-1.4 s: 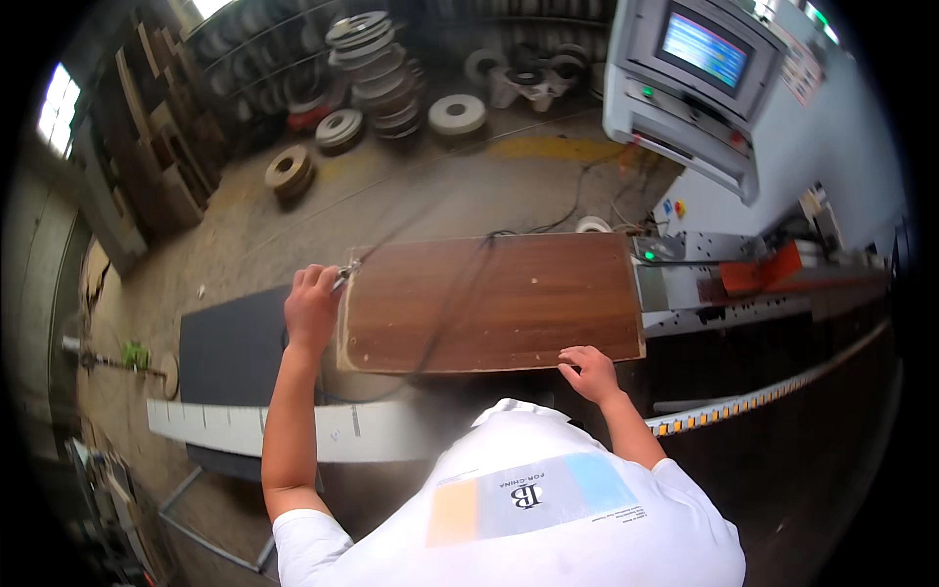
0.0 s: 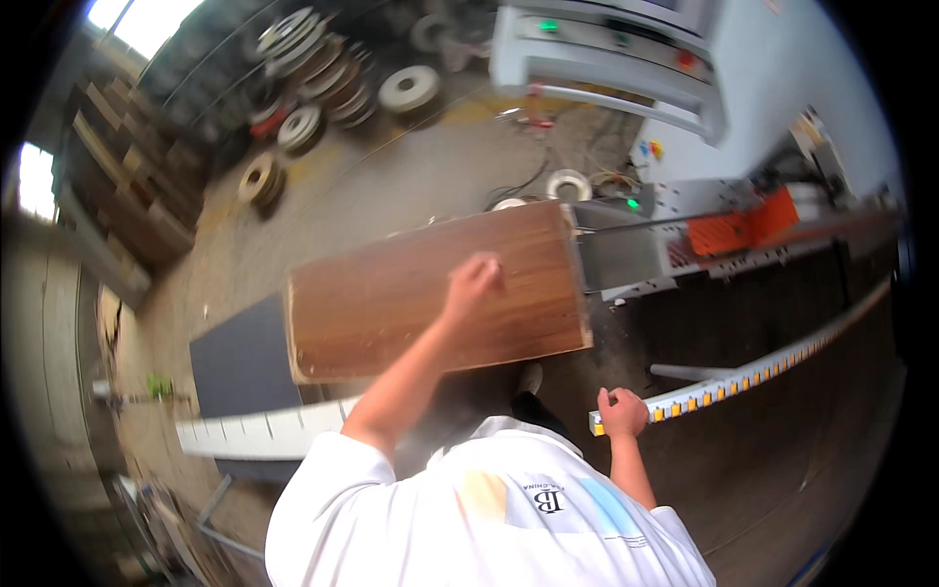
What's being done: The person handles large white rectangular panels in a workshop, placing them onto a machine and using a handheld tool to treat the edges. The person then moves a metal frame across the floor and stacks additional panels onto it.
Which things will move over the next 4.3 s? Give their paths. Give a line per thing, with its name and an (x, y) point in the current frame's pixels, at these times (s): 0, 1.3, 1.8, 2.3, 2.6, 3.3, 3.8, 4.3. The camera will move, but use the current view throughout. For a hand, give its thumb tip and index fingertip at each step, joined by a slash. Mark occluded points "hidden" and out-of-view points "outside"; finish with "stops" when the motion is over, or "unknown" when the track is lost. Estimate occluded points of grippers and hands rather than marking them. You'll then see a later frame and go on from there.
long white panel: (301, 430) (304, 435) (241, 457) (229, 418) (244, 394) (302, 345) (348, 344) (433, 323)
left hand: (495, 265)/(500, 265) (430, 441)/(444, 441) (360, 472)/(372, 464) (360, 395)/(389, 395) (383, 380)/(408, 381) (309, 402)/(320, 400) (315, 404)/(327, 404) (385, 407)/(385, 420)
right hand: (605, 392)/(612, 403) (485, 439)/(495, 430) (357, 443)/(367, 436) (359, 339)/(364, 337) (450, 256)/(450, 261) (571, 225)/(597, 239) (620, 277)/(635, 298) (697, 306)/(697, 326)

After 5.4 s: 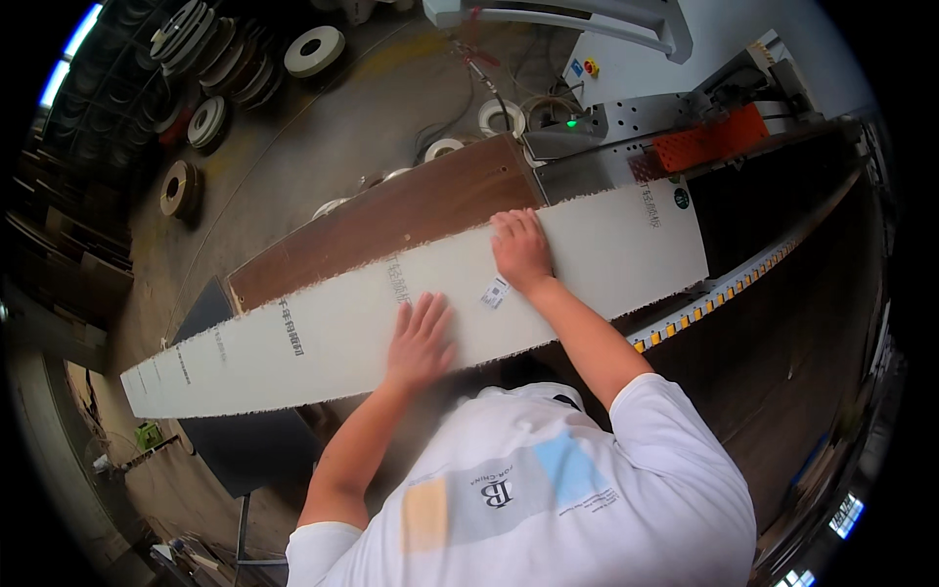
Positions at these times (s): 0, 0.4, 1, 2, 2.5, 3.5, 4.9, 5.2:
air blow gun with long nozzle: (474, 68) (474, 68) (474, 68) (474, 68) (474, 68) (474, 68) (474, 68) (455, 51)
left hand: (452, 346)/(447, 308) (452, 345)/(449, 306) (454, 344)/(449, 305) (451, 346)/(448, 308) (447, 354)/(445, 319) (448, 353)/(447, 316) (437, 226)/(434, 207) (450, 66)/(440, 52)
right hand: (496, 237)/(496, 218) (417, 252)/(417, 249) (455, 234)/(458, 232) (564, 201)/(567, 201) (652, 193)/(656, 191) (623, 199)/(627, 198) (639, 278)/(632, 281) (638, 284)/(630, 287)

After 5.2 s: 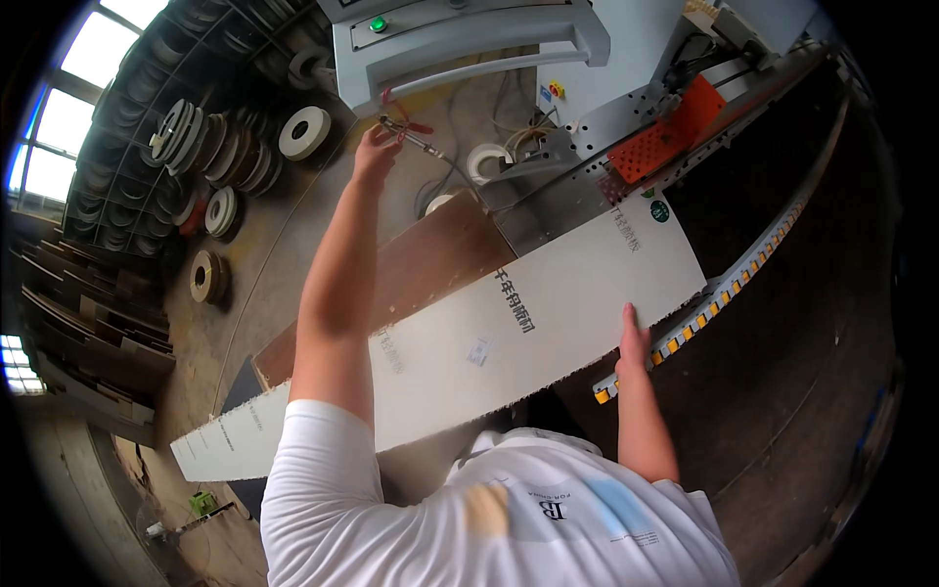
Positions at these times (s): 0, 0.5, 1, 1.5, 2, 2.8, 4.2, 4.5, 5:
long white panel: (414, 367) (409, 366) (412, 368) (423, 365) (419, 349) (433, 327) (462, 324) (453, 328) (468, 302)
air blow gun with long nozzle: (396, 129) (301, 144) (249, 381) (427, 428) (424, 427) (410, 417) (371, 465) (361, 467) (353, 491)
left hand: (400, 141)/(390, 129) (305, 142)/(308, 140) (252, 386)/(232, 377) (427, 420)/(407, 403) (424, 421)/(399, 395) (406, 426)/(399, 402) (387, 465)/(370, 459) (387, 470)/(372, 464) (373, 484)/(357, 479)
right hand: (630, 304)/(627, 307) (629, 307)/(626, 309) (630, 297)/(629, 298) (626, 287)/(623, 290) (610, 259)/(610, 271) (618, 259)/(618, 263) (494, 323)/(505, 293) (534, 298)/(540, 270) (528, 283)/(544, 251)

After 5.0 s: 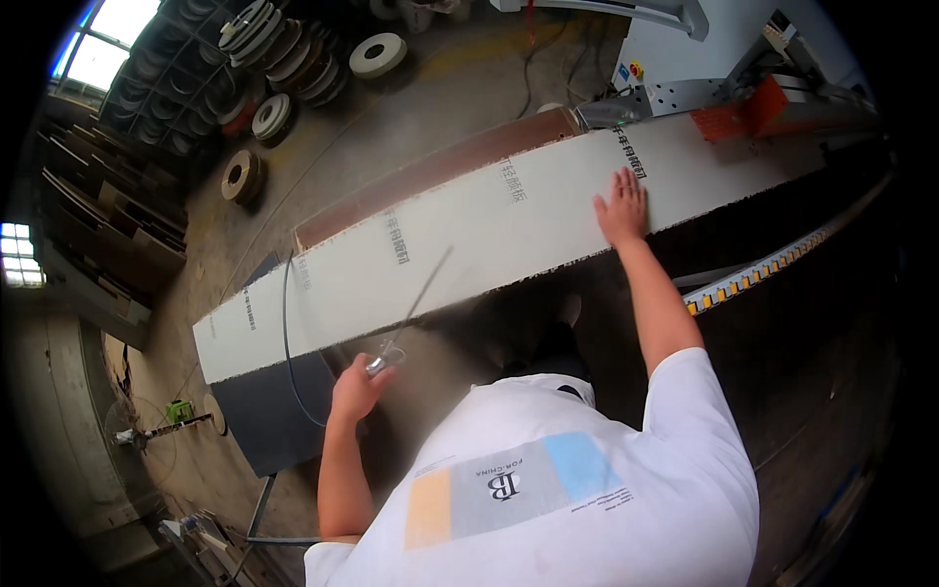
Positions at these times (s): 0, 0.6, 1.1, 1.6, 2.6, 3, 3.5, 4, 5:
long white panel: (536, 205) (566, 212) (549, 217) (571, 206) (586, 206) (604, 187) (615, 191) (661, 173) (690, 173)
air blow gun with long nozzle: (386, 357) (391, 353) (378, 369) (398, 378) (383, 373) (349, 387) (345, 402) (300, 349) (435, 70)
left hand: (394, 375)/(374, 371) (403, 373)/(387, 369) (383, 384)/(370, 380) (402, 391)/(388, 385) (386, 386)/(376, 386) (355, 394)/(346, 400) (347, 412)/(338, 411) (307, 356)/(298, 352) (437, 86)/(435, 76)
right hand: (597, 198)/(617, 173) (563, 220)/(570, 195) (616, 196)/(629, 173) (519, 198)/(539, 167) (568, 226)/(569, 199) (545, 224)/(562, 192) (513, 238)/(522, 206) (507, 239)/(528, 206) (598, 210)/(607, 185)

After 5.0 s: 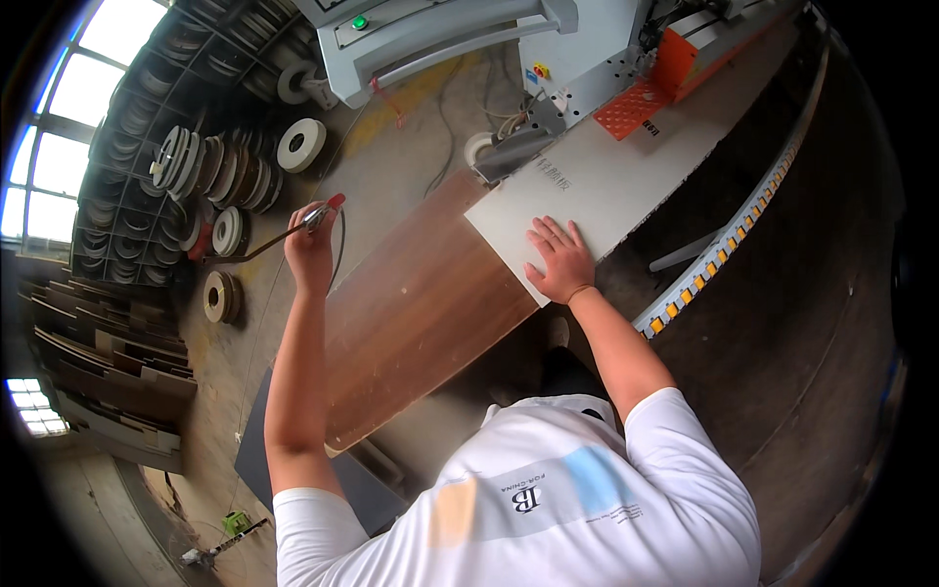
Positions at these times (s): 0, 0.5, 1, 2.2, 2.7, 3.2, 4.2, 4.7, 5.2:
long white panel: (624, 169) (660, 140) (696, 123) (762, 85) (762, 85) hidden hidden hidden hidden
air blow gun with long nozzle: (312, 219) (365, 119) (408, 119) (408, 119) (408, 119) hidden hidden hidden hidden
metal frame cart with dark gray deck: (261, 448) (261, 448) (261, 448) (261, 448) (261, 448) (261, 448) (261, 448) (339, 582) (357, 586)
left hand: (332, 213)/(326, 204) (376, 127)/(373, 122) (428, 183)/(427, 184) (490, 395)/(484, 389) (492, 455)/(491, 455) (560, 502)/(556, 493) (595, 569)/(597, 563) (615, 551)/(615, 545) (604, 557)/(604, 548)
right hand: (531, 263)/(532, 234) (584, 220)/(583, 192) (628, 197)/(632, 180) (585, 397)/(550, 403) (634, 440)/(627, 438) (633, 448)/(639, 448) (442, 575)/(425, 565) (396, 575)/(381, 563) (419, 570)/(403, 562)

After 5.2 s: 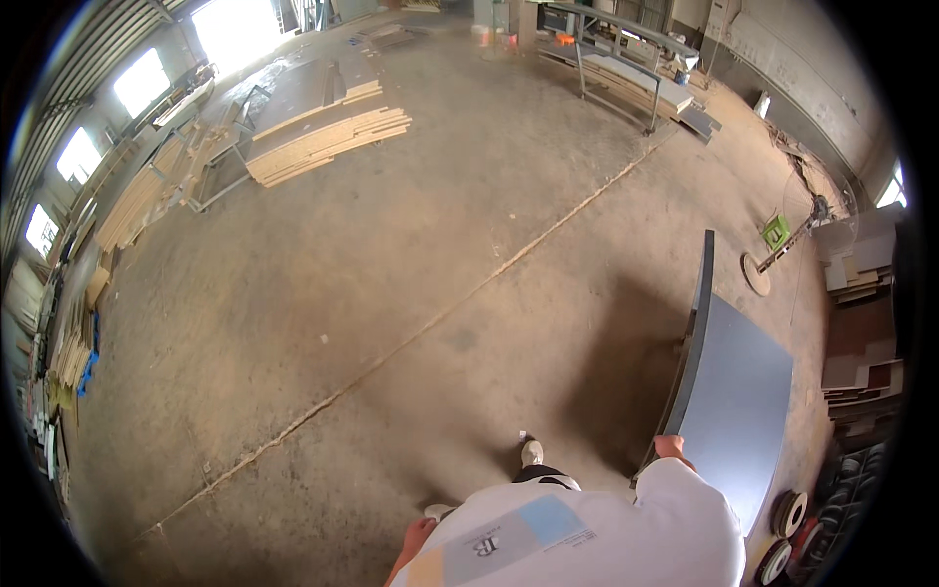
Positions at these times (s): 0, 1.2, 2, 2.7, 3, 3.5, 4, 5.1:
metal frame cart with dark gray deck: (731, 396) (436, 416) (176, 434) (119, 433) (102, 439) (90, 445) (78, 444) (72, 464)
left hand: (433, 522)/(434, 522) outside outside/(220, 585) (172, 576)/(175, 575) (174, 575)/(176, 575) (142, 563)/(143, 561) (127, 557)/(129, 557) (106, 552)/(109, 552)
right hand: (658, 442)/(674, 443) (386, 465)/(398, 458) (184, 475)/(189, 469) (133, 477)/(136, 473) (121, 480)/(124, 476) (110, 485)/(113, 481) (99, 483)/(100, 479) (87, 491)/(90, 494)

